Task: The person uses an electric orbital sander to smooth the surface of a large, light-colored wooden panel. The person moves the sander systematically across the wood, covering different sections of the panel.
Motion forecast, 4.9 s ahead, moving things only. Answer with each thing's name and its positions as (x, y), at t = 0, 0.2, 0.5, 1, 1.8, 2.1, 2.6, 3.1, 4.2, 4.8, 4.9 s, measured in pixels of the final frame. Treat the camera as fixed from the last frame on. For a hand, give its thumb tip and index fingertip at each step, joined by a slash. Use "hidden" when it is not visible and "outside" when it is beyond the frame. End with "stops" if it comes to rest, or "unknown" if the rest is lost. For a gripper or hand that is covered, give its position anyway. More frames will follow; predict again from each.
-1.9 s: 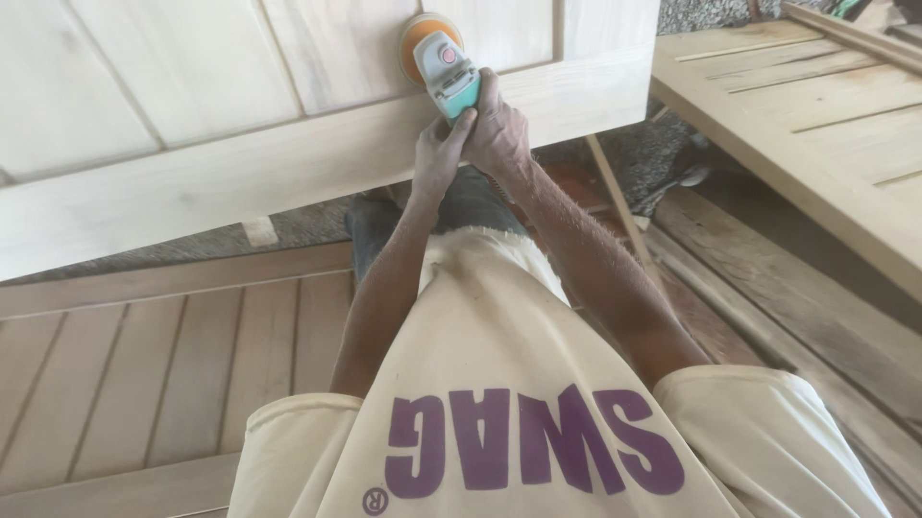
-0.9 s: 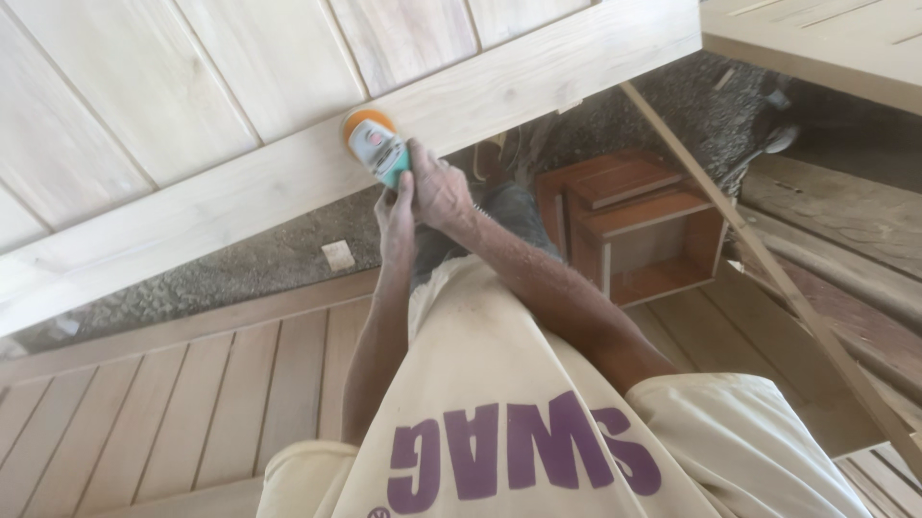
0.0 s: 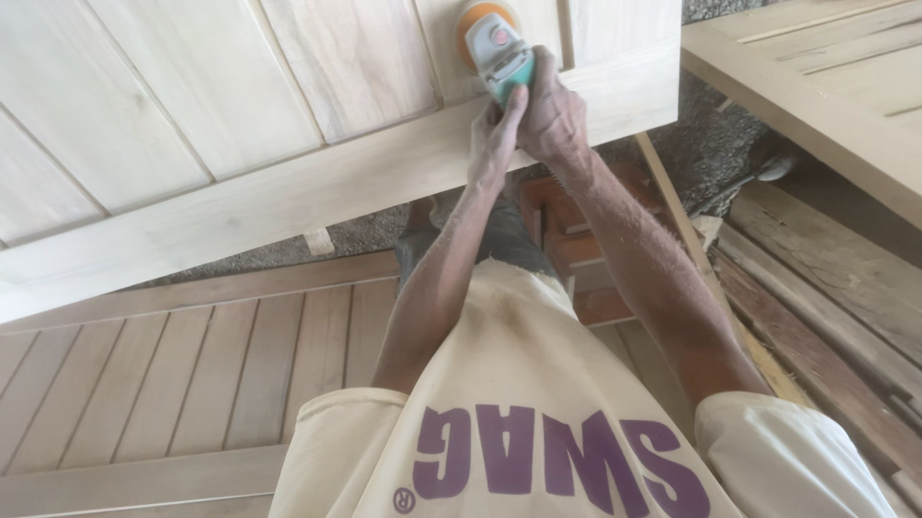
teal and gray electric sander with orange pad: (503, 63) (525, 57) (486, 72) (472, 37) (423, 47) (438, 43) (438, 39) (408, 81) outside outside outside
left hand: (519, 93)/(516, 91) (539, 87)/(531, 90) (502, 96)/(497, 98) (490, 69)/(489, 75) (447, 70)/(459, 69) (457, 62)/(468, 67) (458, 67)/(470, 70) (436, 100)/(451, 91) (491, 1)/(498, 13) outside/(508, 12) outside/(499, 10)
right hand: (511, 88)/(537, 53) (523, 84)/(558, 50) (491, 89)/(517, 58) (481, 59)/(505, 24) (443, 64)/(456, 28) (445, 61)/(463, 23) (441, 68)/(458, 24) (431, 94)/(438, 61) (478, 3)/outside (489, 4)/outside (482, 5)/outside

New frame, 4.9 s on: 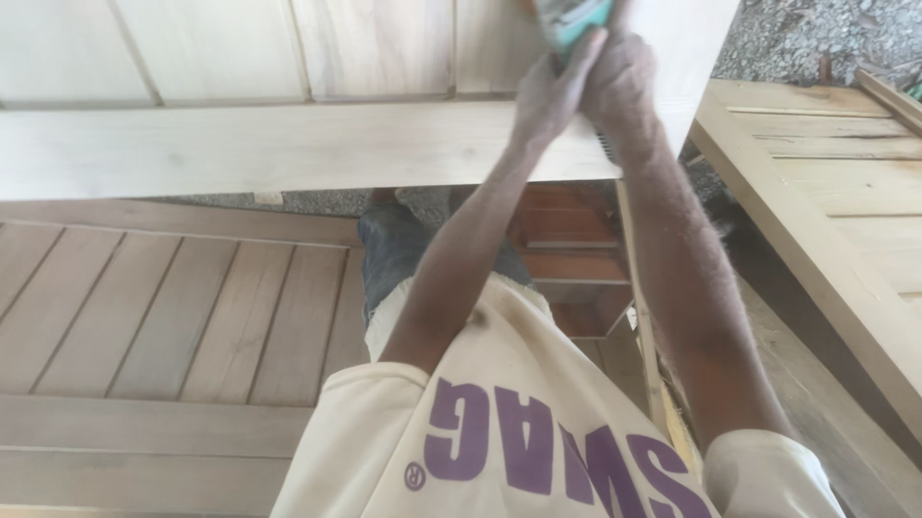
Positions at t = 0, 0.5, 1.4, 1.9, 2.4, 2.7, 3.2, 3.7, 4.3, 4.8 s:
teal and gray electric sander with orange pad: (573, 14) (570, 64) (600, 27) (593, 28) (542, 199) (498, 222) (635, 192) (541, 190) (549, 181) (581, 196)
left hand: (589, 41)/(572, 53) (593, 95)/(575, 96) (622, 57)/(597, 63) (619, 63)/(596, 63) (566, 239)/(564, 211) (516, 249)/(516, 232) (642, 226)/(615, 209) (555, 220)/(537, 203) (562, 211)/(538, 195) (581, 226)/(552, 209)
right hand: (567, 44)/outside (578, 79)/(607, 58) (602, 51)/(636, 27) (607, 53)/(636, 28) (549, 221)/(582, 182) (507, 256)/(535, 213) (623, 209)/(641, 207) (550, 211)/(570, 196) (543, 209)/(568, 198) (559, 214)/(601, 214)

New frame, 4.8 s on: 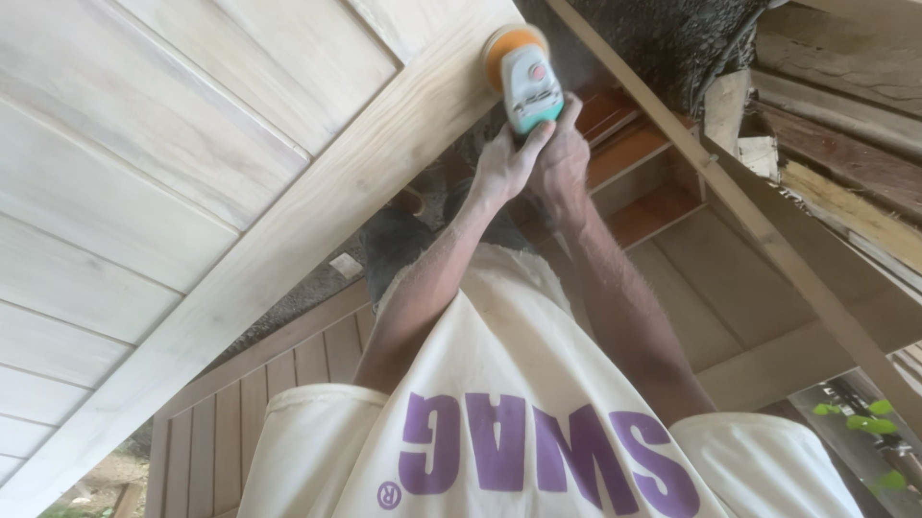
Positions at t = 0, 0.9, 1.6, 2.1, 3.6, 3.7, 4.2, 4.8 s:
teal and gray electric sander with orange pad: (532, 92) (528, 79) (448, 151) (347, 207) (485, 77) (447, 113) (325, 230) (342, 211)
left hand: (546, 129)/(523, 120) (548, 109)/(527, 103) (465, 183)/(463, 163) (371, 226)/(381, 205) (499, 116)/(496, 97) (460, 157)/(459, 130) (340, 258)/(354, 230) (361, 232)/(374, 204)
right hand: (521, 131)/(565, 95) (525, 116)/(562, 78) (451, 179)/(482, 139) (379, 234)/(379, 189) (482, 103)/(508, 69) (453, 141)/(478, 106) (355, 240)/(358, 211) (368, 216)/(369, 194)

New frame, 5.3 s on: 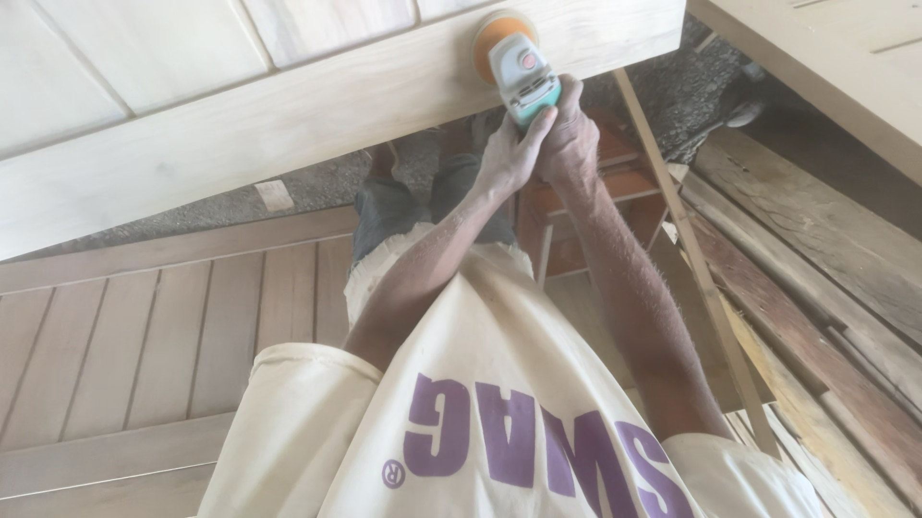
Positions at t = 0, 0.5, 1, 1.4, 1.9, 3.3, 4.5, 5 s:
teal and gray electric sander with orange pad: (527, 82) (640, 39) (479, 66) (301, 99) (354, 88) (622, 52) (440, 76) (528, 73)
left hand: (549, 113)/(526, 103) (654, 74)/(609, 68) (489, 101)/(477, 85) (318, 130)/(331, 114) (373, 116)/(382, 100) (337, 97)/(261, 72) (462, 110)/(458, 106) (520, 118)/(505, 107)
right hand: (522, 123)/(560, 88) (612, 68)/(661, 47) (476, 99)/(509, 74) (334, 124)/(347, 95) (386, 109)/(400, 88) (596, 82)/(647, 51) (457, 100)/(476, 88) (514, 101)/(560, 79)

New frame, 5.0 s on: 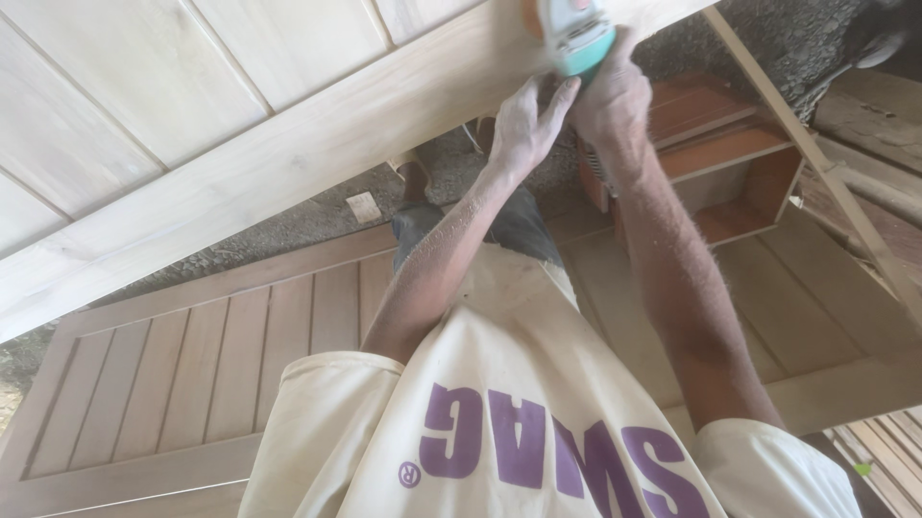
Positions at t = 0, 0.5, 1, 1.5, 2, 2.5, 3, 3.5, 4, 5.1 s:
teal and gray electric sander with orange pad: (579, 35) (646, 23) (440, 47) (524, 25) outside outside (452, 87) (428, 119) (609, 43) (415, 72)
left hand: (573, 86)/(559, 77) (421, 102)/(375, 59) (394, 105)/(337, 58) (400, 97)/(331, 58) (526, 85)/(481, 26) (690, 100)/(660, 63) (474, 129)/(470, 123) (459, 157)/(459, 141) (618, 87)/(598, 81) (437, 103)/(450, 85)
right hand: (568, 68)/(617, 33) (626, 39)/outside (460, 94)/(482, 46) (538, 84)/(565, 31) (668, 26)/outside (768, 45)/outside (474, 117)/(500, 84) (456, 151)/(473, 116) (582, 81)/(634, 58) (445, 85)/(457, 65)

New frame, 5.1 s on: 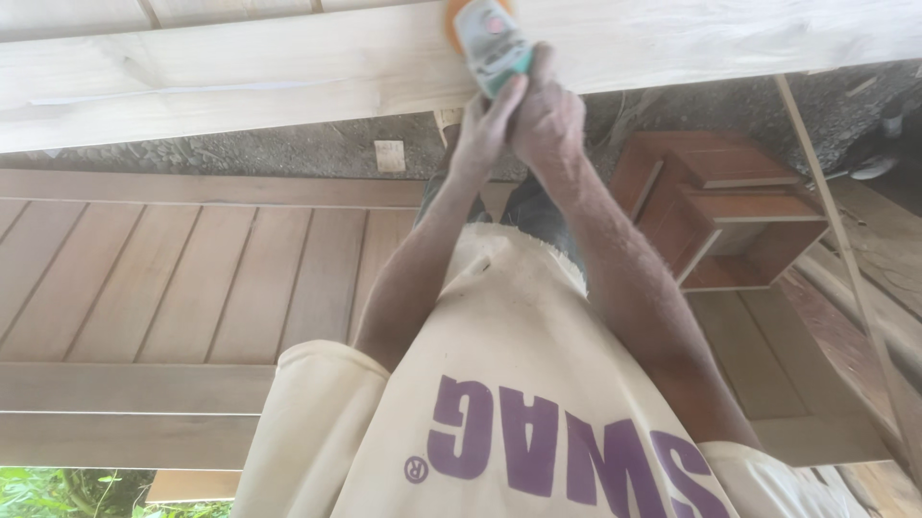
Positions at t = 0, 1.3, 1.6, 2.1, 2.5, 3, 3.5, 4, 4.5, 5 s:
teal and gray electric sander with orange pad: (496, 50) (518, 43) (606, 34) (692, 28) (814, 44) (855, 88) (655, 81) (480, 83) (466, 93) (628, 88)
left hand: (515, 85)/(517, 76) (537, 75)/(531, 71) (624, 65)/(607, 56) (711, 60)/(675, 54) (741, 93)/(725, 52) (515, 61)/outside (430, 65)/(380, 12) (475, 130)/(480, 129) (488, 123)/(470, 125) (652, 119)/(623, 112)
right hand: (517, 73)/(536, 59) (535, 65)/(554, 54) (611, 65)/(638, 51) (672, 57)/(714, 51) (786, 75)/(855, 45) (807, 117)/(879, 95) (625, 114)/(684, 93) (481, 130)/(516, 96) (488, 128)/(510, 105) (617, 118)/(655, 111)

